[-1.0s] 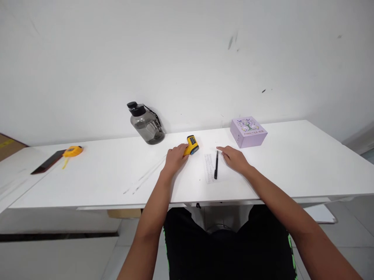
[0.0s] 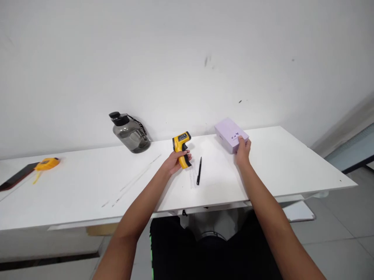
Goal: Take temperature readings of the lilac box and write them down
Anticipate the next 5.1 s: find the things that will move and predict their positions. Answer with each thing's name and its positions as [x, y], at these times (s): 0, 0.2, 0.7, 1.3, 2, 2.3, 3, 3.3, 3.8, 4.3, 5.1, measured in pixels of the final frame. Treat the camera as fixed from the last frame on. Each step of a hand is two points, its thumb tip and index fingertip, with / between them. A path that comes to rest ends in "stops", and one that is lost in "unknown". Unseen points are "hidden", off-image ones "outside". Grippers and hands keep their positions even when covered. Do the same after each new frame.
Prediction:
yellow infrared thermometer: [181, 145] [191, 144] [198, 154] stops
lilac box: [226, 138] [225, 138] [217, 139] [215, 141] stops
left hand: [187, 152]/[186, 151] [198, 152]/[193, 149] [199, 162]/[192, 147] [199, 164]/[199, 155] [200, 164]/[200, 155] [199, 163]/[199, 155] [199, 164]/[199, 156] [199, 164]/[199, 156] [199, 164]/[199, 156] [200, 164]/[199, 159] [197, 161]/[197, 152]

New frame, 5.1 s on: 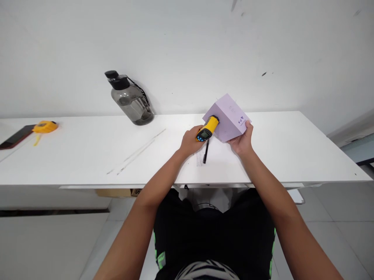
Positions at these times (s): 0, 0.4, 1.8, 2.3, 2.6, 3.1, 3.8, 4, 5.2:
yellow infrared thermometer: [207, 130] [192, 126] [185, 128] [185, 127] [185, 128] [180, 132] stops
lilac box: [226, 118] [229, 119] [245, 119] stops
black pen: [206, 151] [206, 151] [206, 151] [199, 145] [231, 113] [228, 153] [215, 150] stops
left hand: [204, 138]/[205, 128] [194, 133]/[188, 126] [190, 133]/[181, 130] [190, 133]/[182, 130] [190, 133]/[181, 130] [208, 141]/[209, 134] [208, 145]/[210, 137] stops
right hand: [249, 120]/[236, 119] [239, 123]/[244, 118] [215, 144]/[208, 142] [209, 145]/[208, 146] [225, 129]/[224, 126] [214, 141]/[207, 145] [201, 148]/[205, 155] stops

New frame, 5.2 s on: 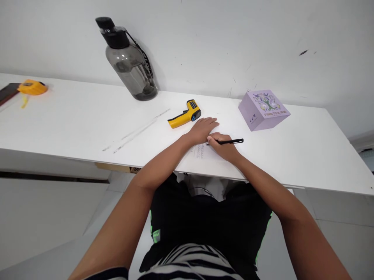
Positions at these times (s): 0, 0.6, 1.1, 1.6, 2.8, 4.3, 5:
black pen: [226, 142] [226, 141] [227, 142] [227, 142] [234, 141] [224, 137] [219, 131]
right hand: [208, 137]/[211, 146] [208, 137]/[212, 147] [208, 137]/[210, 145] [210, 137]/[212, 146] [216, 131]/[215, 141] [228, 132]/[226, 124] [225, 131]/[225, 125]

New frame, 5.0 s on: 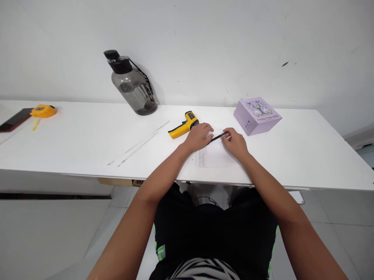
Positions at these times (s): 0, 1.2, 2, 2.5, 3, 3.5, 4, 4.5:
yellow infrared thermometer: [185, 125] [185, 125] [192, 122] [185, 107] [199, 108] [209, 117] stops
lilac box: [257, 116] [257, 116] [258, 115] [256, 116] [252, 111] [249, 107] [240, 106] [235, 109]
left hand: [212, 135]/[213, 132] [201, 126]/[206, 125] [190, 132]/[186, 128] [188, 117]/[182, 110] [194, 107]/[202, 109] [214, 121]/[211, 119] [215, 126]/[212, 119] [216, 126]/[210, 116]
right hand: [223, 138]/[222, 132] [222, 137]/[222, 132] [246, 122]/[255, 113] [251, 122]/[275, 109] unknown

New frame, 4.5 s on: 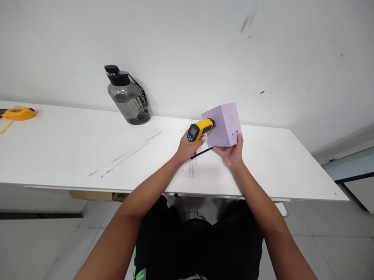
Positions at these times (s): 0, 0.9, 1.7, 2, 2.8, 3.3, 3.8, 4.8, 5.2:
yellow infrared thermometer: [199, 131] [200, 132] [200, 134] [200, 135] [201, 137] stops
left hand: [206, 140]/[200, 131] [204, 141]/[199, 132] [199, 143]/[197, 134] stops
right hand: [240, 132]/[229, 129] [238, 132]/[226, 130] [237, 132]/[223, 131] [238, 132]/[222, 132] [241, 132]/[228, 130] stops

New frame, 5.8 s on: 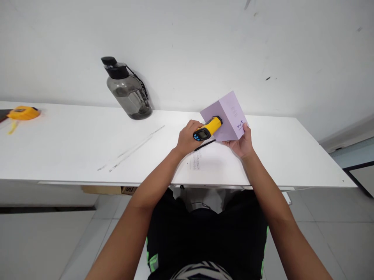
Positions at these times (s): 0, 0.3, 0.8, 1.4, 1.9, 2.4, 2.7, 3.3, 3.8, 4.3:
yellow infrared thermometer: [207, 129] [207, 130] [199, 128] [192, 128] [189, 128] [188, 128] stops
lilac box: [224, 117] [225, 118] [240, 113] [242, 123] stops
black pen: [206, 145] [206, 145] [206, 145] [206, 145] [206, 145] [205, 146] [212, 135] [236, 145] [217, 149] [215, 151]
left hand: [203, 136]/[204, 129] [204, 136]/[204, 129] [197, 135]/[198, 129] [198, 135]/[187, 129] [196, 132]/[189, 126] [195, 131]/[196, 127] [197, 129]/[198, 127] [209, 139]/[210, 138] [208, 142]/[211, 139] [207, 143]/[210, 140]
right hand: [246, 122]/[231, 120] [244, 122]/[231, 120] [252, 123]/[253, 118] [243, 126]/[258, 120] [236, 130]/[251, 121] [216, 142]/[210, 142] [222, 139]/[218, 138] [222, 135]/[220, 125] [200, 151]/[206, 158] [198, 153]/[205, 160]

